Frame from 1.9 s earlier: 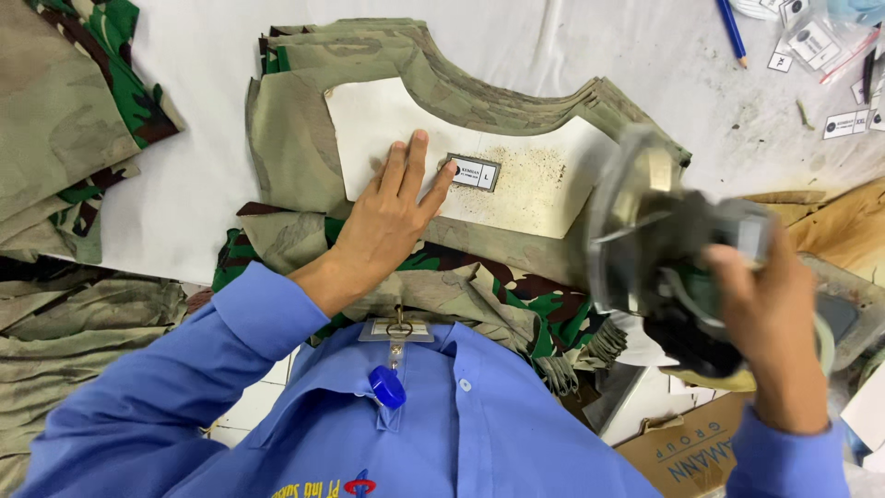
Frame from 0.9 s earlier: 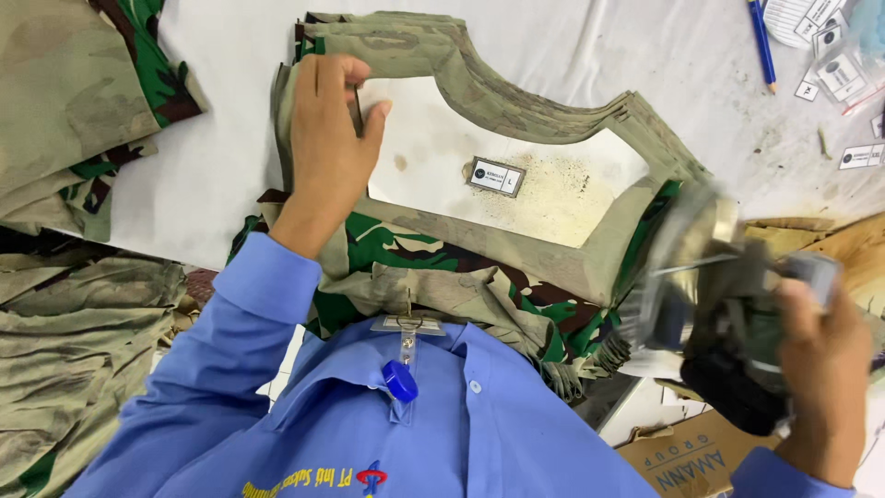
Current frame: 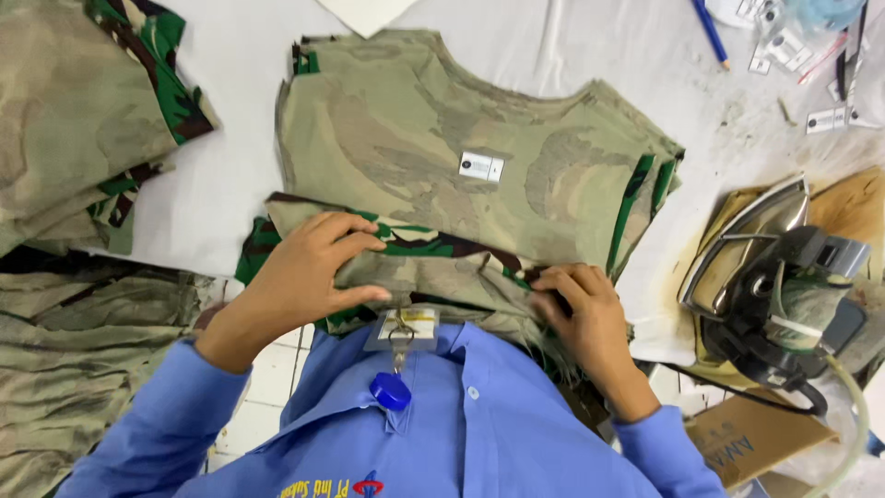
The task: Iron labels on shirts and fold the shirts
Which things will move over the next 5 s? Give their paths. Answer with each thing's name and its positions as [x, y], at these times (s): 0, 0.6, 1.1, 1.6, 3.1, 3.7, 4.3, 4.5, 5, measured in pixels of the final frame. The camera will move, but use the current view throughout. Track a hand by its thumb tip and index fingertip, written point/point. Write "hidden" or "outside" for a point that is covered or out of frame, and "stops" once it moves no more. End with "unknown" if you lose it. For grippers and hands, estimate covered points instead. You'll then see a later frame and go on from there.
white neckline template with window: [366, 11] [366, 11] [366, 11] outside [479, 150] stops
camouflage shirt panel: [442, 270] [491, 176] [478, 171] [467, 170] stops
small bunch of size labels: hidden hidden hidden outside outside outside [582, 6] [585, 17] [585, 17]
white size L label: hidden hidden hidden hidden hidden hidden hidden outside [629, 62]
left hand: [380, 281]/[374, 242] [371, 124]/[365, 83] [438, 194]/[455, 120] outside [456, 164]/[456, 108] [454, 176]/[455, 109] [455, 178]/[453, 113] [448, 183]/[450, 111] [462, 169]/[454, 111]
right hand: [536, 289]/[542, 283] [665, 170]/[685, 154] [580, 160]/[588, 130] [589, 155]/[593, 130] [613, 145]/[624, 133] outside [594, 12]/outside [610, 5]/outside [644, 64]/[648, 64]

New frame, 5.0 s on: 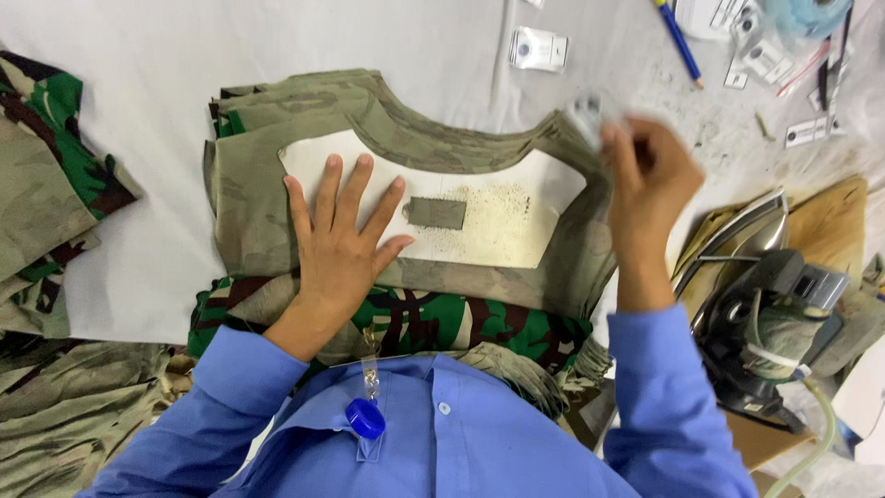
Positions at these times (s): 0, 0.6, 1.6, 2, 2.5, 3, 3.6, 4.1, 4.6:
steam iron: [763, 307] [763, 307] [763, 307] [740, 310] [689, 303] [512, 257] [737, 323] [752, 312] [752, 312]
white neckline template with window: [437, 208] [437, 208] [437, 208] [437, 208] [437, 208] [437, 208] [436, 212] [418, 212] [355, 81]
white size L label: [588, 118] [569, 140] [430, 218] stops
left hand: [417, 234]/[400, 179] [409, 237]/[396, 179] [397, 245]/[405, 203] [374, 236]/[408, 207] [371, 239]/[406, 209] [368, 237]/[399, 211] [290, 175]/[281, 163] [238, 193]/[231, 188] [288, 307]/[285, 304]
right hand: [603, 121]/[608, 120] [586, 147]/[594, 148] [456, 247]/[441, 219] [781, 279]/[807, 301] [734, 294]/[738, 280] [488, 308]/[513, 261] [795, 295]/[778, 287] [494, 326]/[496, 298] [495, 362]/[500, 352]

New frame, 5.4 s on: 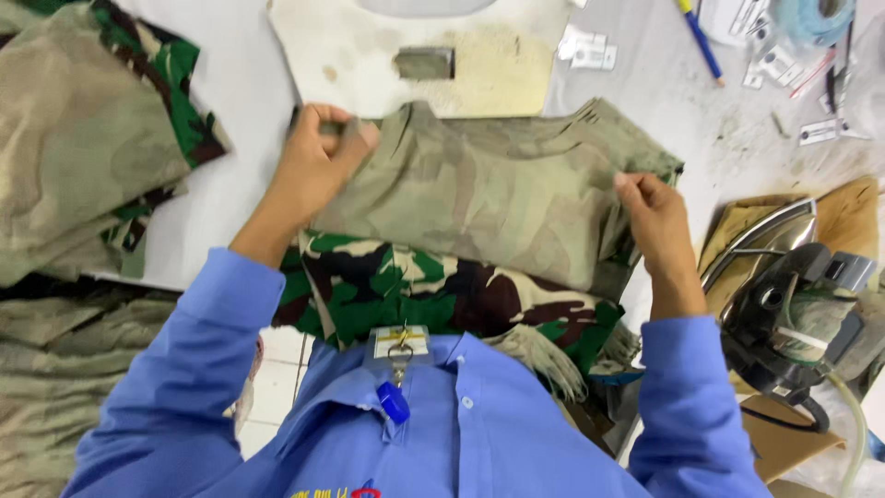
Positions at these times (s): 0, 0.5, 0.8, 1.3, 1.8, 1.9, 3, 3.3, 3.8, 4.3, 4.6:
white neckline template with window: [423, 58] [423, 58] [423, 58] [422, 62] [489, 208] [491, 198] [488, 175] stops
camouflage shirt panel: [470, 194] [493, 185] [482, 190] stops
white size L label: [593, 57] [593, 57] [593, 57] [593, 57] [593, 57] [593, 57] [593, 57] [586, 43] [603, 54] [626, 47] [616, 120]
left hand: [367, 136]/[343, 120] [412, 122]/[427, 105] [455, 210]/[467, 141] [312, 12]/outside [391, 151]/[375, 145] [394, 139]/[379, 134] [470, 197]/[469, 145] [468, 202]/[464, 144] [465, 209]/[467, 143] [466, 212]/[469, 146] [471, 202]/[470, 148]
right hand: [616, 187]/[617, 193] [632, 160]/[625, 134] [594, 183]/[615, 150] [580, 177]/[592, 149] [612, 210]/[598, 202] [593, 200]/[603, 212] [592, 182]/[599, 174] [607, 50]/[617, 32] [617, 55]/[638, 42] [642, 63]/[646, 58] [636, 131]/[636, 127]

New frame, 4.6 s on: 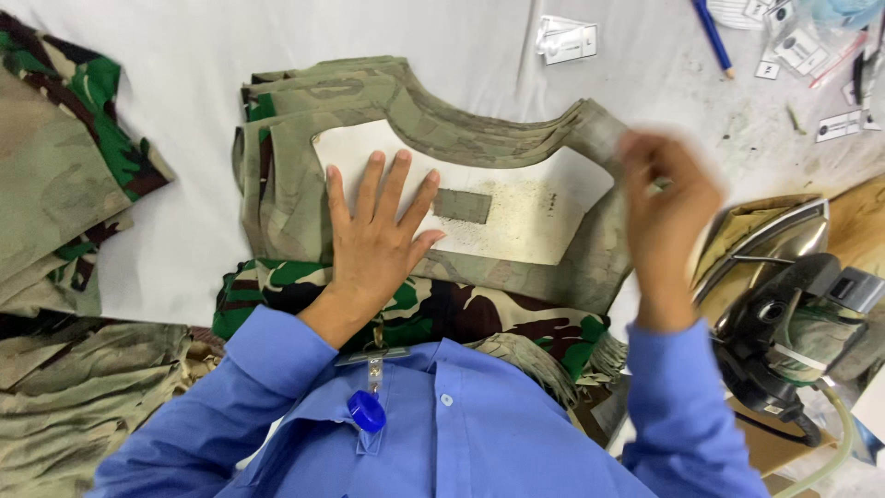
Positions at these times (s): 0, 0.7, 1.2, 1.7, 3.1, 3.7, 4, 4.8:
steam iron: [785, 304] [785, 304] [785, 304] [762, 294] [561, 261] [758, 298] [771, 309] [771, 309]
white neckline template with window: [462, 199] [462, 199] [462, 199] [462, 199] [462, 199] [454, 203] [332, 39] [332, 39]
camouflage shirt panel: [429, 313] [429, 313] [429, 313] [429, 313] [429, 313] [429, 313] [429, 313] [406, 330]
white size L label: [603, 134] [489, 94] [465, 210] stops
left hand: [442, 230]/[435, 176] [435, 236]/[430, 183] [423, 238]/[421, 190] [404, 239]/[441, 200] [385, 207]/[362, 159] [306, 167]/[300, 167] [273, 277]/[251, 249] [309, 299]/[291, 296]
right hand: [625, 151]/[623, 148] [509, 100]/[513, 103] [476, 204]/[487, 196] [785, 268]/[812, 290] [552, 307]/[575, 260] [718, 290]/[787, 275] [539, 320]/[541, 315] [518, 357]/[520, 352]

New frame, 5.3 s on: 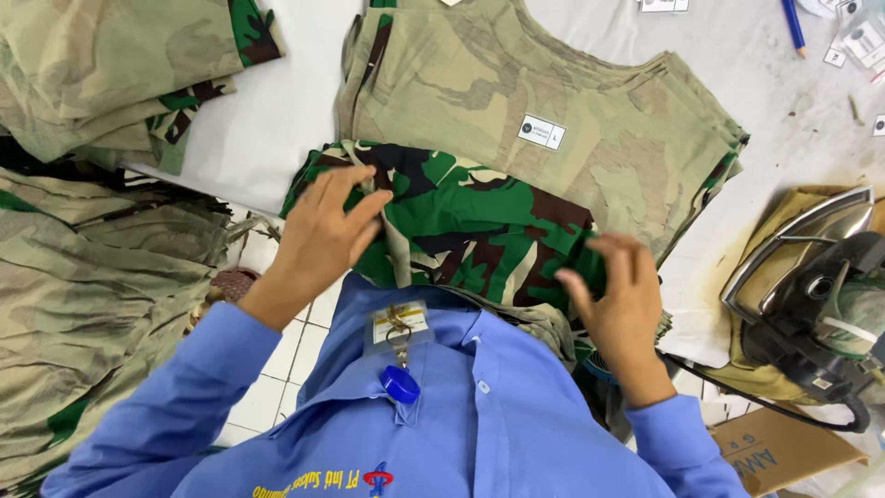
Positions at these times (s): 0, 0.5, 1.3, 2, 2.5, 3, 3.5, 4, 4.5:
white neckline template with window: [449, 3] [449, 3] [449, 3] [449, 3] [449, 3] [449, 3] outside [541, 143] [537, 129]
camouflage shirt panel: [470, 221] [525, 184] [543, 136] [547, 115] [539, 105] [533, 114] stops
left hand: [373, 213]/[383, 188] [464, 232]/[471, 177] [397, 46]/[399, 41] [485, 84]/outside [515, 116]/[533, 60] [517, 112]/[527, 22] outside [463, 63]/[455, 45] [516, 137]/[534, 84]
right hand: [577, 261]/[602, 242] [695, 186]/[683, 169] [739, 143]/[729, 133] [700, 143]/[721, 101] [575, 81]/[572, 90] [642, 120]/[656, 88] [635, 125]/[656, 88] [653, 161]/[661, 173] [643, 149]/[646, 169]

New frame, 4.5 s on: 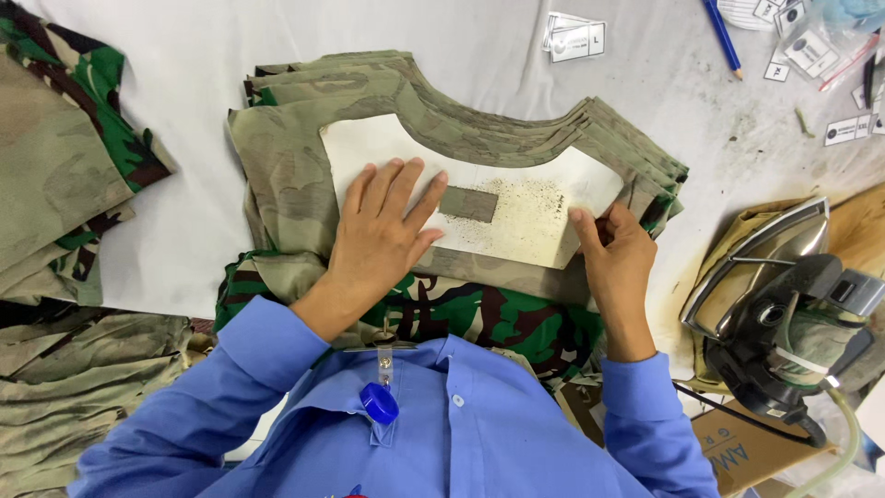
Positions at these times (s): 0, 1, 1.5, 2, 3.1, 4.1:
steam iron: [774, 310] [774, 310] [774, 310] [774, 310] [774, 310] [655, 293]
white size L label: hidden [583, 39] [598, 58] hidden [461, 209] [465, 212]
white size L label: hidden hidden [596, 56] [521, 86] stops
left hand: [440, 225]/[444, 179] [444, 230]/[442, 170] [440, 232]/[442, 170] [444, 225]/[442, 174] [435, 236]/[445, 189] [431, 246]/[448, 199]
right hand: [578, 210]/[586, 226] [593, 48]/[605, 32] [604, 71]/[613, 66] [552, 93]/[566, 72] [481, 199]/[487, 183] [673, 294]/[687, 239]

